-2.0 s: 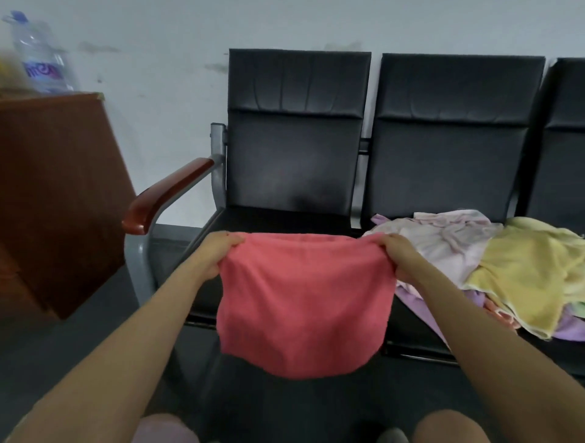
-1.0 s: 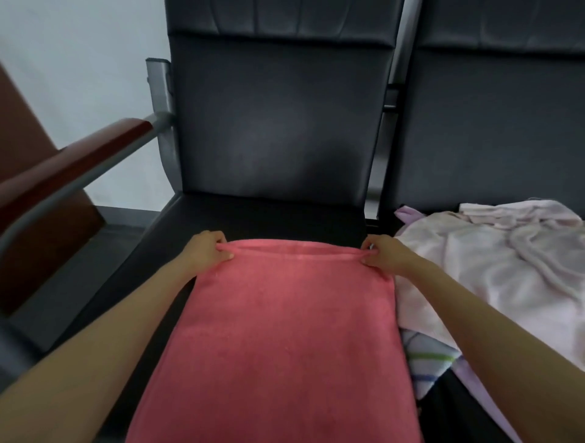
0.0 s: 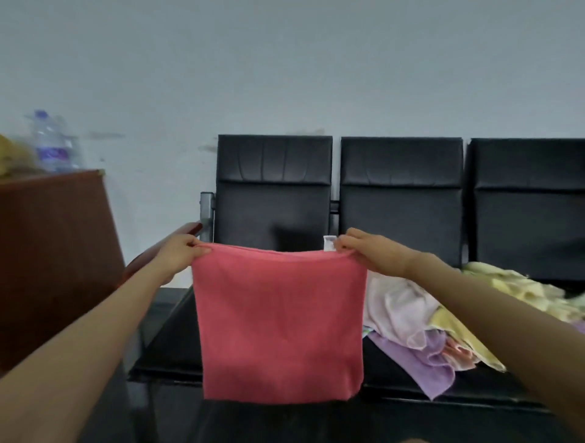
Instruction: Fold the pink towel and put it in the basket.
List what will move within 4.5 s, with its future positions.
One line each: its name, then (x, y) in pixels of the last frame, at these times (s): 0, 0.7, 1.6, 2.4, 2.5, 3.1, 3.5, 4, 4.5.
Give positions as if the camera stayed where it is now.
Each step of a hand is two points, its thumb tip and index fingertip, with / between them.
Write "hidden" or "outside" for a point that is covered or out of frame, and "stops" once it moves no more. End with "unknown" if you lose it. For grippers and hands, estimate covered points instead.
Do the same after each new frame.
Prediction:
coral pink towel: (280, 324) (289, 319) (273, 340) (265, 335) (261, 335) (241, 332) (256, 334) stops
left hand: (208, 253)/(204, 256) (215, 233)/(212, 237) (209, 331)/(212, 330) (216, 325)/(196, 330) (219, 337)/(197, 345) (209, 300)/(216, 288) (279, 310)/(281, 301) (235, 322)/(231, 315) (249, 333)/(241, 322)
right hand: (353, 257)/(340, 254) (362, 224)/(358, 231) (329, 311)/(333, 315) (310, 300)/(308, 287) (296, 305)/(292, 296) (245, 350)/(242, 339) (294, 332)/(288, 333) (282, 319)/(275, 311) (274, 320)/(269, 311)

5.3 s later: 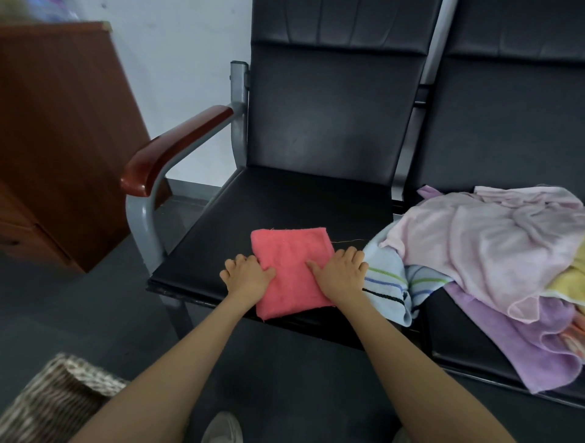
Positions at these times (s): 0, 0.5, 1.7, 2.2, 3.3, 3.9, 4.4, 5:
coral pink towel: (292, 271) (302, 274) (418, 309) (213, 315) outside outside outside outside
left hand: (270, 265)/(257, 266) (268, 236)/(277, 225) (317, 237)/(309, 214) (210, 240)/(171, 219) outside outside outside (87, 407)/(85, 387)
right hand: (311, 255)/(340, 254) (338, 233)/(333, 224) (419, 242)/(419, 230) (294, 230)/(307, 188) outside/(65, 439) outside outside (95, 396)/(94, 376)

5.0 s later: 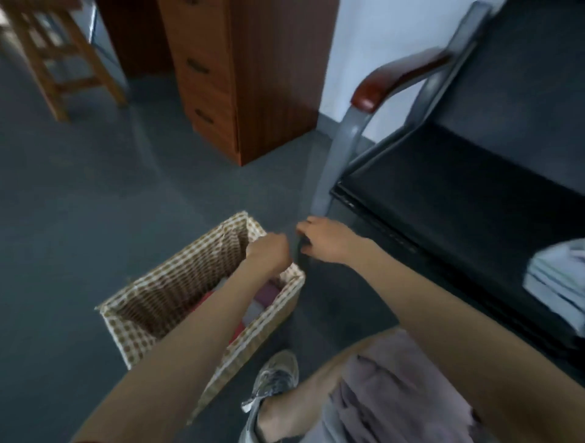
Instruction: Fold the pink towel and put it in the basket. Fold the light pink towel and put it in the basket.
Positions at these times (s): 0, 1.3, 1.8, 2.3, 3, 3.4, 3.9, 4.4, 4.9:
light pink towel: hidden outside outside outside (481, 236) (473, 241) (460, 217) (453, 237) (451, 241)
left hand: (289, 251)/(283, 238) outside outside outside (446, 232)/(439, 206) (427, 222)/(425, 199) (449, 216)/(440, 180) (431, 209)/(428, 199) (454, 208)/(438, 191)
right hand: (302, 245)/(299, 233) outside outside outside (497, 258)/(506, 241) (560, 222)/(551, 222) (478, 165)/(495, 130) (490, 232)/(498, 220) (519, 207)/(517, 202)

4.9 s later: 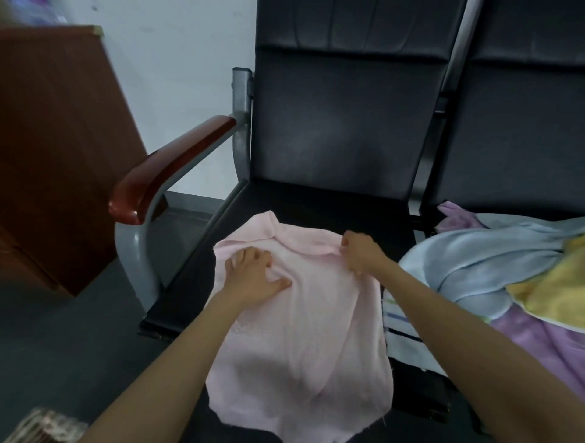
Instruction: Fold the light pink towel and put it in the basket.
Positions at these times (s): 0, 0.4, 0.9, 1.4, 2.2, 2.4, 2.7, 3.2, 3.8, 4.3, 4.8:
light pink towel: (300, 324) (302, 299) (299, 302) (300, 304) (294, 299) (292, 295) (290, 280) (293, 265) (292, 259) (306, 242) (384, 333)
left hand: (289, 280)/(271, 265) (294, 253)/(276, 232) (260, 247)/(258, 235) (234, 254)/(236, 254) (276, 245)/(275, 227) (265, 270)/(259, 251) (266, 231)/(259, 218) (255, 270)/(250, 247) (232, 296)/(228, 294) (192, 228)/(225, 233) outside/(98, 14)
right hand: (347, 247)/(345, 241) (319, 257)/(327, 239) (329, 250)/(337, 235) (351, 263)/(360, 253) (339, 244)/(341, 222) (330, 269)/(335, 248) (335, 238)/(338, 222) (344, 263)/(340, 242) (354, 289)/(356, 288) (424, 202)/(404, 213) unknown

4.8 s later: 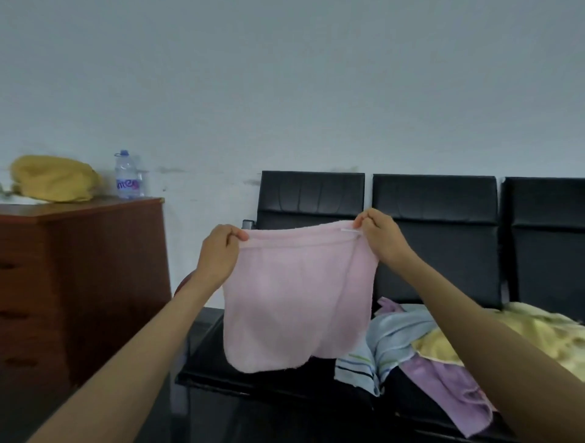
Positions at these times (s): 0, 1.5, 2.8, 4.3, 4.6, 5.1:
light pink towel: (294, 294) (302, 381) (307, 340) (313, 297) (305, 257) (304, 359)
left hand: (226, 234)/(243, 236) (249, 329)/(247, 328) (238, 266)/(233, 272) (253, 236)/(251, 237) (245, 239)/(248, 238) (244, 348)/(246, 352)
right hand: (371, 219)/(355, 226) (330, 323)/(332, 323) (368, 282)/(371, 272) (370, 234)/(369, 235) (361, 234)/(361, 234) (360, 338)/(366, 341)

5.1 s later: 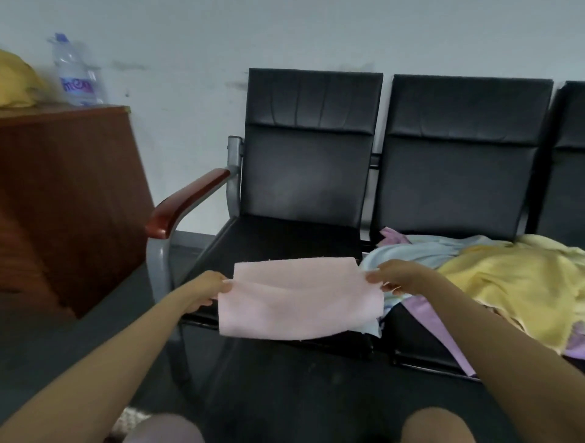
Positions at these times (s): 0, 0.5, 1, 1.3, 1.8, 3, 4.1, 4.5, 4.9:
light pink towel: (300, 299) (296, 278) (294, 284) (287, 289) (279, 297) (275, 297) (283, 307) (275, 307) (284, 304)
left hand: (231, 288)/(234, 291) (239, 253)/(240, 254) (264, 268)/(257, 256) (270, 285)/(264, 270) (250, 289)/(251, 274) (227, 265)/(230, 254) (255, 281)/(258, 277) (256, 289)/(247, 275) (265, 293)/(243, 295)
right hand: (365, 278)/(370, 280) (348, 245)/(353, 248) (326, 259)/(326, 249) (284, 284)/(283, 273) (313, 284)/(316, 269) (318, 286)/(324, 272) (310, 278)/(306, 280) (282, 294)/(284, 277) (299, 285)/(323, 285)

